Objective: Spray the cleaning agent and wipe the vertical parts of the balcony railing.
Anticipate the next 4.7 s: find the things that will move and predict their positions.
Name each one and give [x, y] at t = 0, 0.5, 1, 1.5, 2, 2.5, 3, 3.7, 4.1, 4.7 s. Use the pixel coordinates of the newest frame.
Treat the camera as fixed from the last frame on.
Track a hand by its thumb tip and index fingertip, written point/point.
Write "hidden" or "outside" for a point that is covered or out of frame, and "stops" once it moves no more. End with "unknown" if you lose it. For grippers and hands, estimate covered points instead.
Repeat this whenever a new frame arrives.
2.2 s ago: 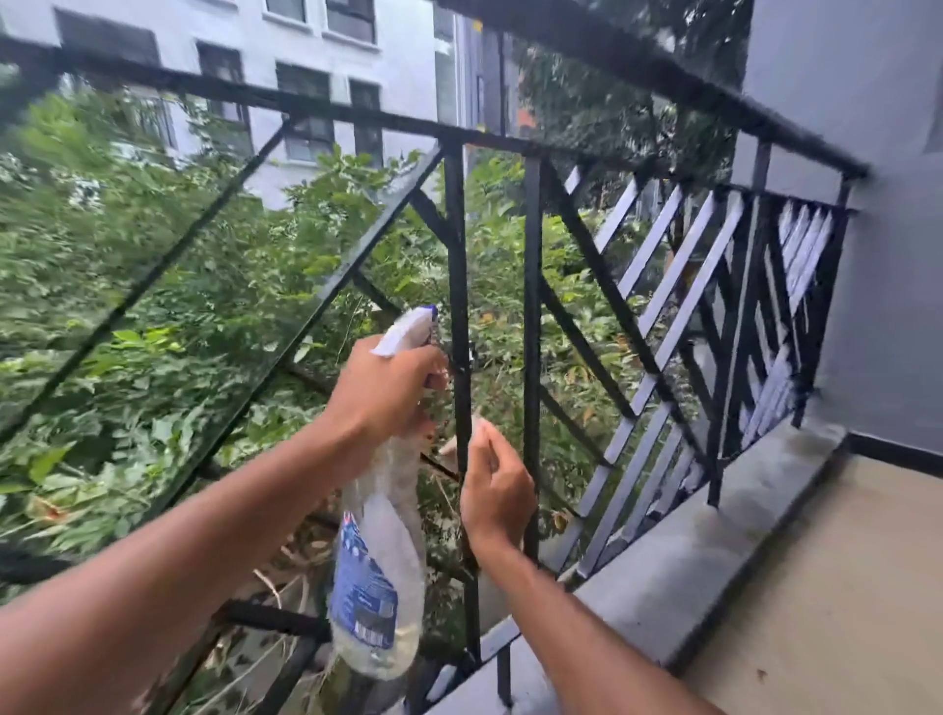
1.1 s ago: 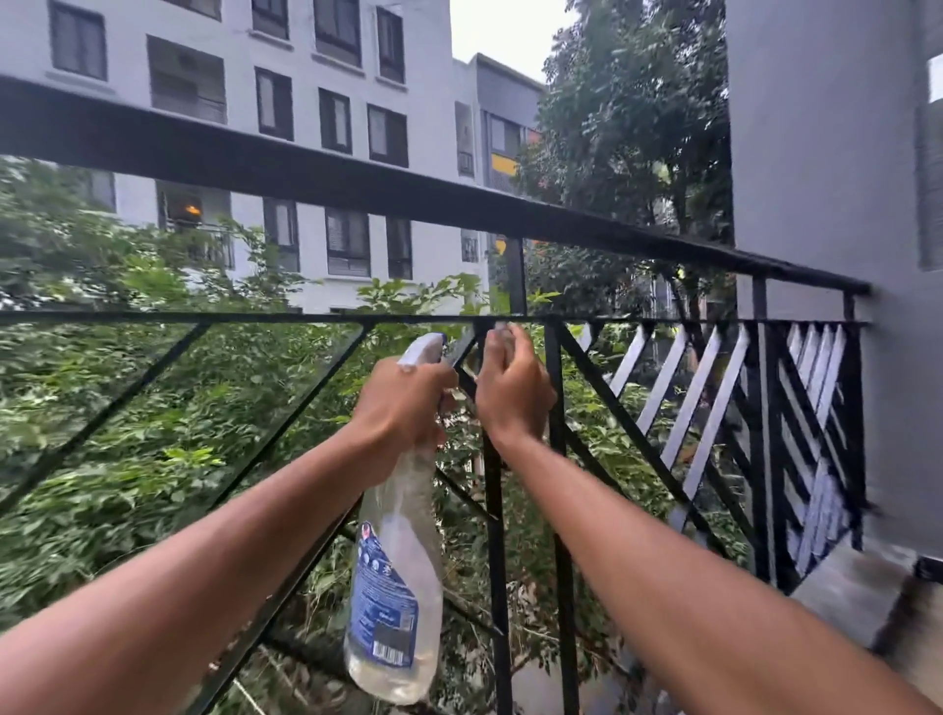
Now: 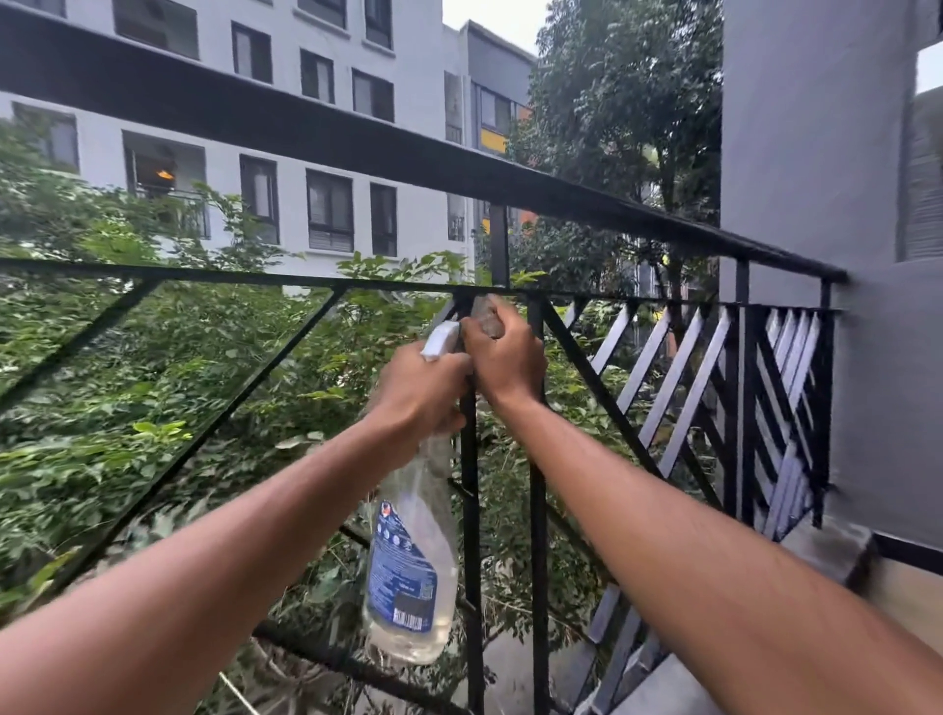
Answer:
clear spray bottle with blue label: [415, 504] [439, 513] [454, 546] [453, 560] [462, 579] [464, 598] [478, 652] outside outside outside
crumpled beige cleaning cloth: [488, 317] [516, 325] [505, 383] [508, 406] [511, 419] [512, 445] [513, 470] [514, 544] hidden hidden
left hand: [466, 364]/[471, 370] [477, 379]/[477, 386] [493, 408]/[496, 409] [495, 422]/[495, 430] [497, 440]/[500, 451] [496, 464]/[498, 474] [507, 513]/[514, 523] [515, 614]/[520, 617] [516, 641]/[517, 650] [512, 681]/[515, 685]
right hand: [466, 313]/[487, 295] [525, 350]/[503, 330] [520, 413]/[495, 404] [530, 437]/[510, 421] [533, 462]/[514, 442] [541, 517]/[514, 502] [530, 500]/[513, 479] [552, 583]/[515, 569] [539, 585]/[518, 569] [544, 709]/[518, 688]

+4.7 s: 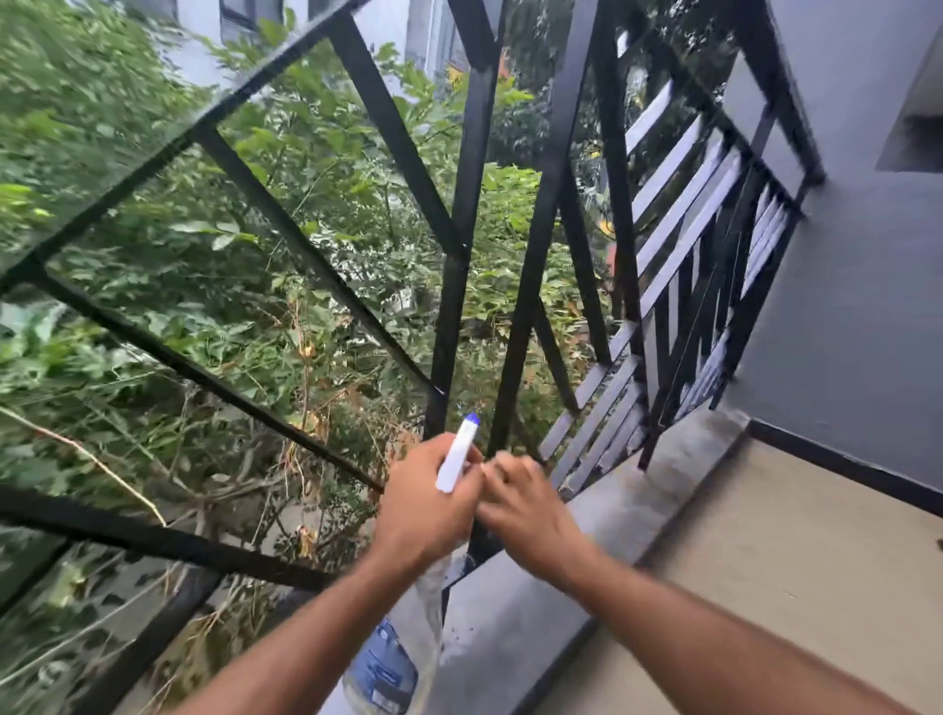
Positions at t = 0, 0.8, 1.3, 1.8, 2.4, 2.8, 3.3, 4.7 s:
clear spray bottle with blue label: [413, 597] [388, 660] [353, 706] outside outside outside outside outside
crumpled beige cleaning cloth: hidden [463, 492] [453, 544] [456, 569] [449, 595] [450, 592] [465, 610] outside
left hand: [477, 465]/[478, 470] [452, 525]/[458, 518] [423, 560]/[429, 565] [418, 582]/[428, 590] [405, 580]/[408, 597] [441, 598]/[437, 610] [419, 637]/[395, 611] outside
right hand: [486, 508]/[465, 486] [481, 519]/[460, 503] [468, 572]/[447, 557] [444, 579]/[434, 548] [438, 613]/[426, 576] [435, 605]/[429, 581] [452, 579]/[452, 571] outside

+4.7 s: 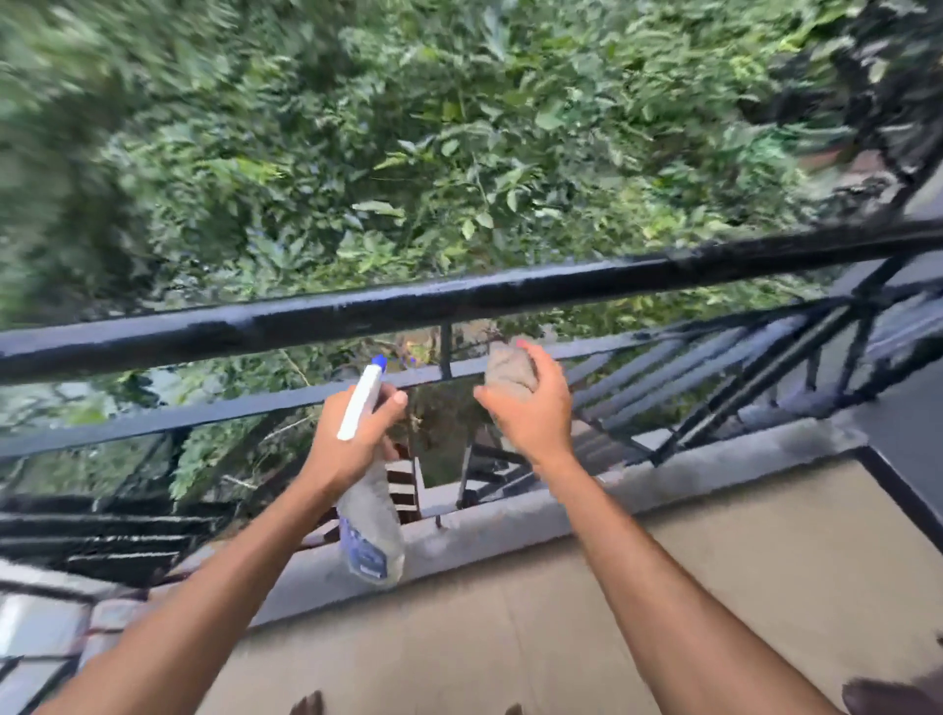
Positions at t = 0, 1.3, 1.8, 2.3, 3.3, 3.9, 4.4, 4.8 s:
clear spray bottle with blue label: [365, 489] [318, 456] [317, 467] [314, 465] [322, 469] [333, 476] [410, 467] [460, 463]
crumpled beige cleaning cloth: [510, 374] [438, 360] [438, 351] [444, 350] [444, 359] [453, 370] [482, 352] [454, 346]
left hand: [409, 396]/[397, 412] [390, 380]/[385, 397] [377, 388]/[371, 396] [372, 386]/[374, 394] [380, 382]/[375, 389] [388, 388]/[385, 396] [436, 389]/[434, 393] [455, 384]/[453, 385]
right hand: [470, 392]/[509, 350] [408, 350]/[458, 344] [412, 336]/[460, 322] [417, 336]/[464, 323] [411, 354]/[463, 341] [425, 377]/[476, 334] [461, 335]/[483, 335] [461, 351]/[455, 329]

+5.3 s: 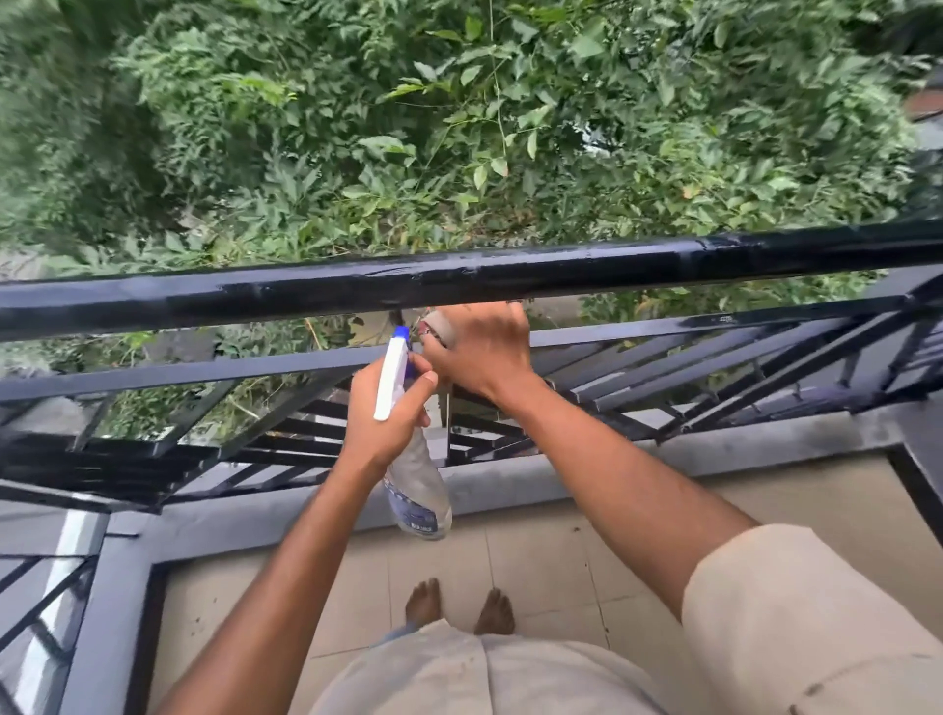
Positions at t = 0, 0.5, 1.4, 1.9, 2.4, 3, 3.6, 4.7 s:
clear spray bottle with blue label: [411, 457] [391, 462] [414, 447] [428, 449] [462, 443] [579, 428] [652, 417] [714, 394]
crumpled beige cleaning cloth: [439, 330] [435, 336] [550, 325] [556, 323] [606, 324] [698, 315] [745, 312] [835, 302]
left hand: [433, 374]/[432, 376] [433, 388]/[416, 387] [443, 354]/[436, 345] [455, 353]/[455, 362] [501, 348]/[492, 361] [595, 347]/[598, 358] [678, 340]/[673, 350] [755, 324]/[757, 329]
right hand: [432, 334]/[453, 336] [426, 347]/[439, 318] [538, 327]/[551, 311] [549, 327]/[569, 308] [597, 323]/[618, 309] [691, 317]/[706, 301] [741, 318]/[753, 296] [854, 293]/[851, 311]

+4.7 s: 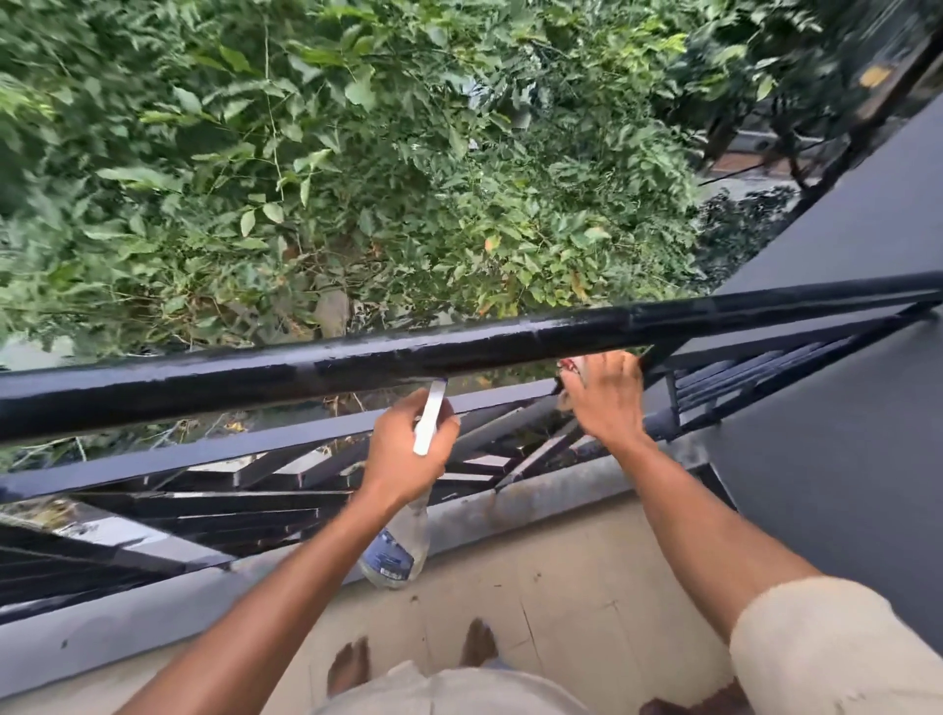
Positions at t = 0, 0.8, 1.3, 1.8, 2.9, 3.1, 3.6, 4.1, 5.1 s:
clear spray bottle with blue label: [404, 509] [500, 483] [511, 474] [546, 481] [550, 495] [558, 501] [636, 469] [637, 465] [616, 498]
crumpled beige cleaning cloth: [572, 372] [608, 368] [626, 373] [659, 365] [678, 389] [680, 368] [664, 359] [662, 358] [647, 381]
left hand: [453, 419]/[453, 426] [530, 409]/[534, 415] [552, 401]/[551, 409] [589, 418]/[588, 421] [591, 420]/[589, 422] [603, 427]/[600, 429] [640, 397]/[637, 397] [644, 389]/[640, 391] [633, 415]/[627, 417]
right hand: [581, 365]/[590, 378] [596, 378]/[612, 355] [607, 372]/[630, 352] [647, 360]/[669, 351] [669, 383]/[707, 373] [664, 357]/[706, 345] [656, 342]/[672, 352] [650, 348]/[663, 351] [636, 367]/[658, 357]

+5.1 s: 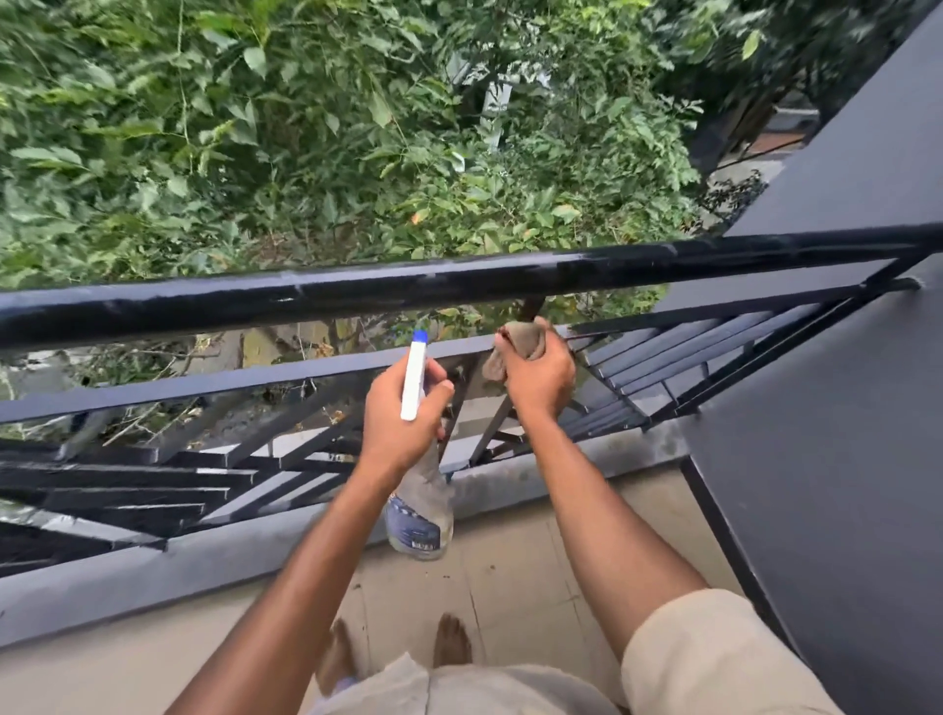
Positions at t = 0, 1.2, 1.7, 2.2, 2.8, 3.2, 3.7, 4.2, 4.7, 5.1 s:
clear spray bottle with blue label: [418, 472] [102, 570] outside outside outside outside outside outside outside outside
crumpled beige cleaning cloth: [513, 349] [278, 465] [48, 519] [15, 543] outside outside outside outside outside outside
left hand: [447, 381]/[443, 383] [125, 463]/[116, 463] outside outside outside outside outside outside outside outside
right hand: [496, 334]/[529, 323] [251, 443]/[291, 427] outside/[60, 481] outside/[60, 499] outside/[16, 504] outside outside outside outside outside

